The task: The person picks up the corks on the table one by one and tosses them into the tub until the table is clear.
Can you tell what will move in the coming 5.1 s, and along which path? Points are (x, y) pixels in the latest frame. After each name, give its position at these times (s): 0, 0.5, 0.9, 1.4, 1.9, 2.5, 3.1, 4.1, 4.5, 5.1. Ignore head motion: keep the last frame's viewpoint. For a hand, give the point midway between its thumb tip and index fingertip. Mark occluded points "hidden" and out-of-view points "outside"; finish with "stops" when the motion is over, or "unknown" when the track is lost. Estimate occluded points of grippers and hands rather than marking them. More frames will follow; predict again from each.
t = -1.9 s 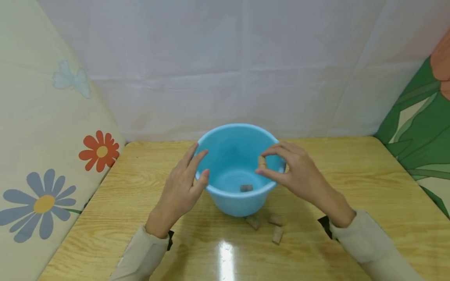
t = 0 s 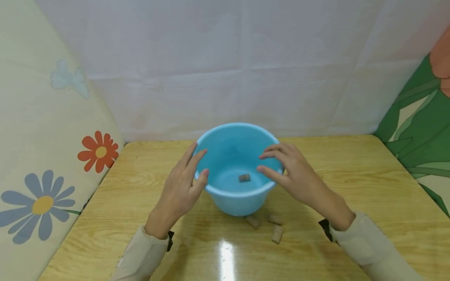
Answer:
right hand: (262, 166) (273, 163) (285, 166) (290, 174) (289, 191) (287, 205) (284, 213) (283, 223) (282, 224) (286, 221)

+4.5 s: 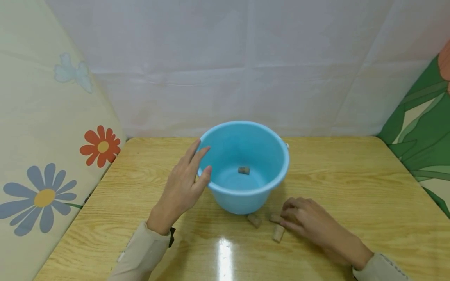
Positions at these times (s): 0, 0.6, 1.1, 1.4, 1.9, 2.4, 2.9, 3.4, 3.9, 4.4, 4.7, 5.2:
tan cork: (277, 218) (280, 215) (281, 213) (282, 211) (290, 197) (298, 184) (302, 176) (298, 167) (285, 163) (276, 162) (271, 161) (265, 163)
right hand: (283, 224) (287, 220) (289, 218) (290, 217) (299, 203) (311, 188) (315, 180) (309, 171) (297, 166) (285, 166) (281, 167) (276, 168)

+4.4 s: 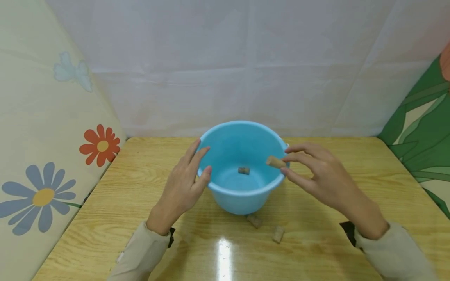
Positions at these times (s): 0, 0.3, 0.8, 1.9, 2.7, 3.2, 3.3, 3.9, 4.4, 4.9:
tan cork: (276, 162) (271, 161) (266, 163) hidden hidden hidden hidden hidden hidden hidden
right hand: (285, 167) (281, 167) (277, 169) (274, 167) (282, 165) (291, 170) (292, 170) (292, 183) (286, 199) (284, 211)

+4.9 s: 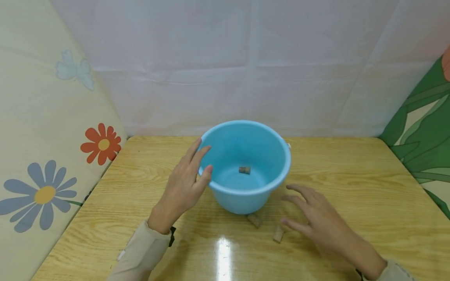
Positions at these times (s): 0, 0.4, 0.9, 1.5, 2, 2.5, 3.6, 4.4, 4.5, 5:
tan cork: (278, 233) (278, 233) (278, 233) (278, 233) (279, 232) (279, 232) (287, 211) (294, 196) (296, 194) (300, 186)
right hand: (284, 211) (281, 219) (280, 228) (280, 234) (280, 236) (280, 234) (289, 215) (297, 200) (298, 198) (303, 190)

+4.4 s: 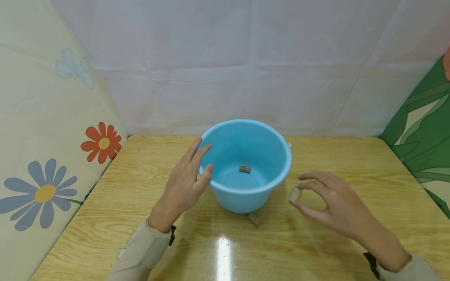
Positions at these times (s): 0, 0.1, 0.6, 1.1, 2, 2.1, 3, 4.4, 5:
tan cork: (295, 195) (296, 194) (300, 186) (303, 178) (296, 167) (295, 166) (279, 164) (270, 162) (223, 178)
right hand: (297, 199) (299, 197) (303, 189) (307, 182) (302, 169) (300, 169) (282, 166) (275, 164) (275, 164)

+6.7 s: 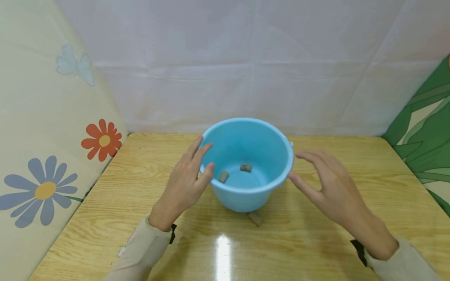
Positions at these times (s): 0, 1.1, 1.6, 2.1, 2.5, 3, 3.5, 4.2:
right hand: (296, 166) (290, 189) (286, 197) (281, 205) (275, 211) (270, 218) (264, 220) (262, 223)

